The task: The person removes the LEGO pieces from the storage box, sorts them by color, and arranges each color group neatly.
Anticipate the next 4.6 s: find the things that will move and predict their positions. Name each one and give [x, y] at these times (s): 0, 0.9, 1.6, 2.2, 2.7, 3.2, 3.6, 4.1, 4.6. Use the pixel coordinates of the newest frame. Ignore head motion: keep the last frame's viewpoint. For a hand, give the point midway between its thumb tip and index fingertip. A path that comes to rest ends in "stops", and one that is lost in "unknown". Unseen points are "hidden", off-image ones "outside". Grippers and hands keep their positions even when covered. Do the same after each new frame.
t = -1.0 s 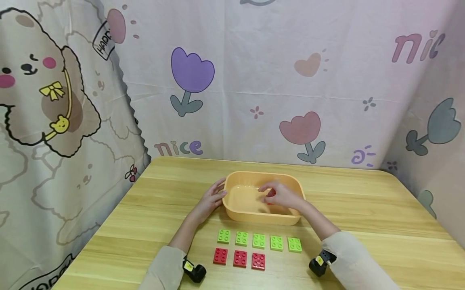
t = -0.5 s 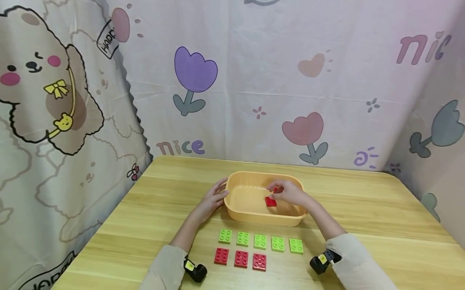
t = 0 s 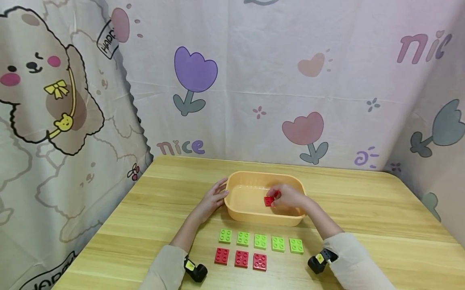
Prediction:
red LEGO brick: [270, 201] [265, 201] [263, 196] [265, 193] [270, 200] [277, 216] [280, 231] [282, 243] [283, 252]
right hand: [266, 203] [263, 203] [261, 199] [263, 196] [268, 204] [275, 220] [279, 236] [281, 249] [281, 258]

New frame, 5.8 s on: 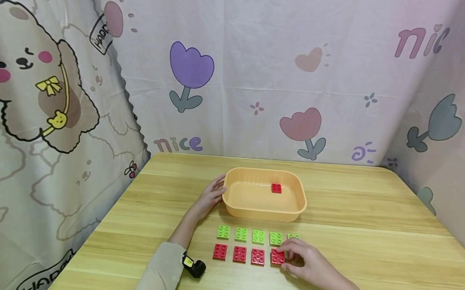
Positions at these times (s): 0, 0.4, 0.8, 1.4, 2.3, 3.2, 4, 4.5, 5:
right hand: [275, 263] [275, 264] [274, 265] [274, 265] [276, 261] [277, 226] [265, 193] [264, 187] [259, 189]

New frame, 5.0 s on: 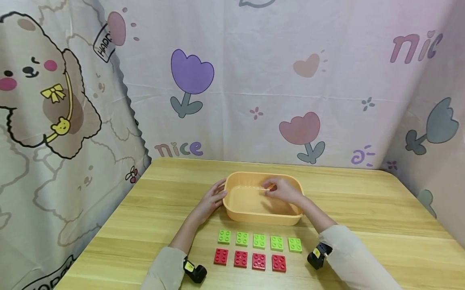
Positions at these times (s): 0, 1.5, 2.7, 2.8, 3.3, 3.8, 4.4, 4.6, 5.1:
red LEGO brick: [274, 188] [267, 196] [264, 197] [263, 196] [262, 193] [261, 189] [265, 193] [267, 196] [273, 203]
right hand: [260, 193] [263, 199] [260, 200] [260, 200] [259, 196] [259, 192] [262, 197] [265, 199] [271, 207]

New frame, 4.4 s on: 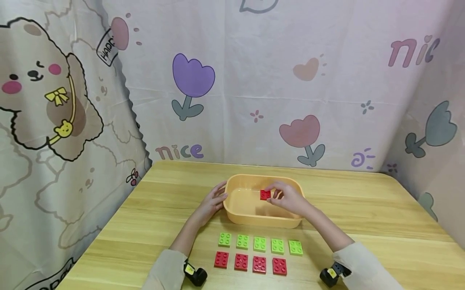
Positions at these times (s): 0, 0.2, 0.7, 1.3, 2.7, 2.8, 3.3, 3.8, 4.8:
red LEGO brick: [265, 195] [268, 198] [273, 205] [286, 216] [300, 252] [300, 253] [300, 261] [300, 265] hidden
right hand: [262, 199] [265, 202] [271, 209] [284, 220] [298, 257] [298, 259] [298, 266] [297, 270] unknown

